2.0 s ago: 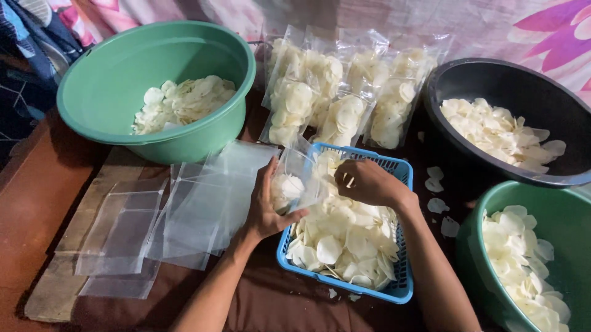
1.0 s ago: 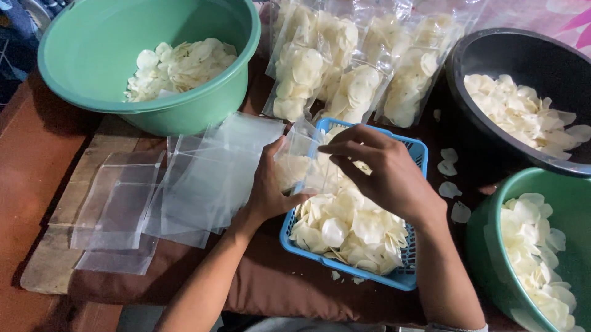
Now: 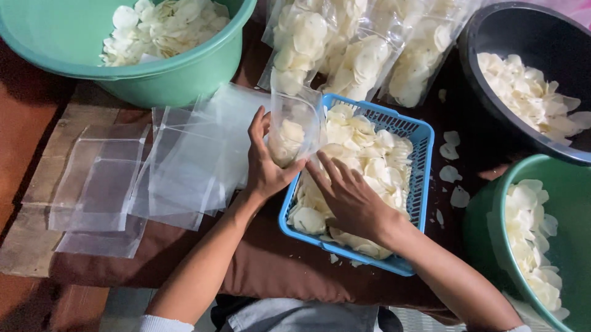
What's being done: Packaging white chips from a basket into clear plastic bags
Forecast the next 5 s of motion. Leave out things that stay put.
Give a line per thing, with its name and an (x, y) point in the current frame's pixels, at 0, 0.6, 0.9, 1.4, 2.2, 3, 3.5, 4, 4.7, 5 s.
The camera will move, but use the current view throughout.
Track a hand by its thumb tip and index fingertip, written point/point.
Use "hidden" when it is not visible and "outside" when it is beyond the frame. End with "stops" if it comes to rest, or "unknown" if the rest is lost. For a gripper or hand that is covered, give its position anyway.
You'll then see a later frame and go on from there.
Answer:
clear plastic bag partly filled with chips: (292, 132) (300, 131) (299, 131) (297, 132) (298, 138) (300, 140) (301, 141) (305, 142) stops
left hand: (303, 161)/(262, 111) (308, 163)/(279, 113) (307, 164)/(280, 113) (300, 160)/(280, 112) (307, 164)/(279, 114) (306, 165)/(280, 116) (304, 165)/(281, 115) (305, 166)/(286, 116) (313, 168)/(291, 120) (313, 168)/(291, 118)
right hand: (330, 223)/(307, 158) (366, 209)/(359, 144) (369, 236)/(359, 165) (359, 146)/(353, 124) (369, 145)/(363, 132) (362, 156)/(358, 137) (359, 139)/(363, 98) (381, 152)/(380, 125) (376, 145)/(374, 143) (385, 130)/(383, 122)

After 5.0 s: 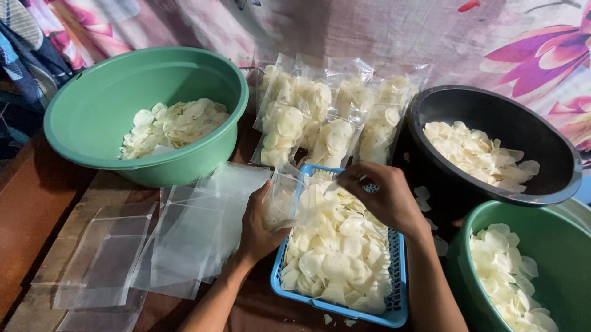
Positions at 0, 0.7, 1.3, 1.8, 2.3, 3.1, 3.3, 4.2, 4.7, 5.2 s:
left hand: (294, 223)/(271, 182) (294, 224)/(273, 183) (292, 223)/(274, 183) (289, 226)/(273, 184) (289, 227)/(276, 186) (286, 214)/(261, 180) (282, 211)/(263, 180) stops
right hand: (344, 186)/(341, 179) (329, 187)/(325, 179) (338, 196)/(333, 196) (323, 188)/(321, 184) (297, 188)/(303, 189) (296, 193)/(295, 172) (293, 204)/(290, 172) (328, 212)/(330, 207) (341, 180)/(340, 176) (321, 184)/(316, 184)

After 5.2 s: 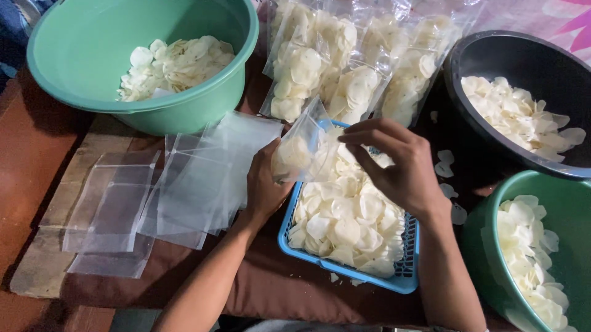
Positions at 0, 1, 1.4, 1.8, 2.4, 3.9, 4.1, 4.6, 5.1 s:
clear plastic bag partly filled with chips: (302, 149) (302, 148) (304, 151) (286, 145) (299, 143) (307, 157) (306, 158) (305, 155) (300, 151)
white chip: hidden hidden hidden hidden hidden (361, 136) (335, 148) hidden hidden
right hand: (351, 144)/(345, 144) (372, 146)/(366, 140) (347, 143)/(335, 143) (377, 171)/(372, 157) (359, 173)/(359, 169) (356, 147)/(361, 118) (330, 163)/(345, 141) (373, 147)/(372, 131) (355, 176)/(354, 168)

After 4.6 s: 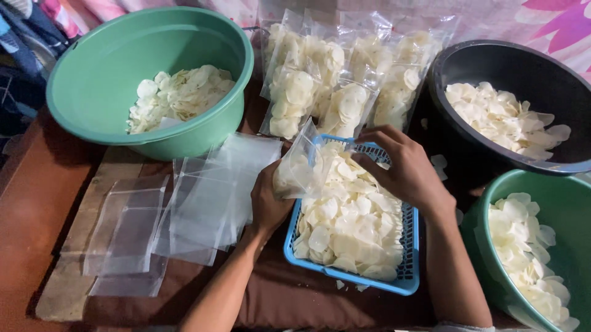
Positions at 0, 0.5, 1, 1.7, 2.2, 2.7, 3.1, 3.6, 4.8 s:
right hand: (359, 157)/(357, 142) (349, 185)/(347, 178) (356, 182)/(356, 182) (338, 149)/(331, 148) (318, 144)/(321, 149) (334, 142)/(329, 144) (346, 158)/(339, 158) (349, 170)/(350, 168) (307, 163)/(309, 153)

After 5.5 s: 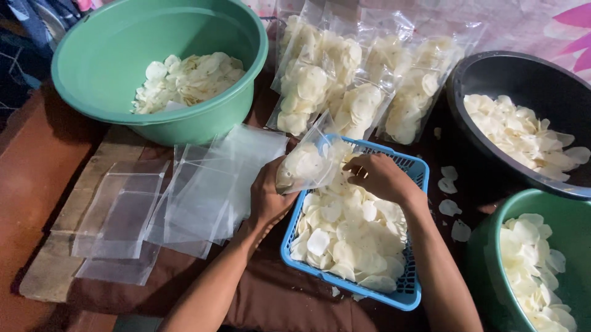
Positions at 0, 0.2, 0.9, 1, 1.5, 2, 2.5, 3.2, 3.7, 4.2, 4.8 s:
white chip: hidden hidden (376, 135) (362, 147) hidden hidden hidden hidden hidden hidden hidden
right hand: (352, 180)/(349, 172) (355, 175)/(352, 168) (385, 142)/(394, 126) (376, 155)/(381, 142) (349, 173)/(349, 178) (335, 198)/(340, 191) (358, 178)/(355, 177) (341, 169)/(345, 173) (361, 152)/(349, 148) (344, 187)/(340, 176) (374, 139)/(370, 133)

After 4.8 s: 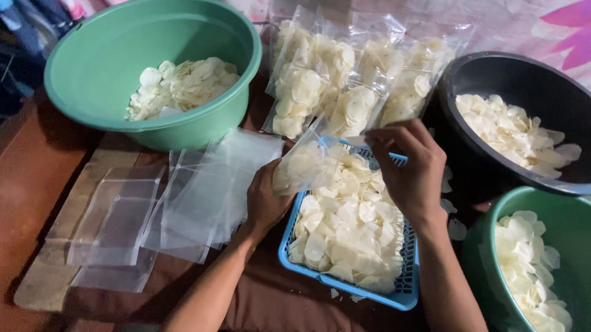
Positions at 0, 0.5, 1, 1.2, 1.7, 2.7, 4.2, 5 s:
right hand: (365, 141)/(360, 136) (323, 162)/(323, 164) (349, 135)/(343, 131) (341, 169)/(340, 159) (351, 177)/(350, 171) (340, 151)/(336, 152) (326, 189)/(332, 188) (335, 162)/(337, 144)

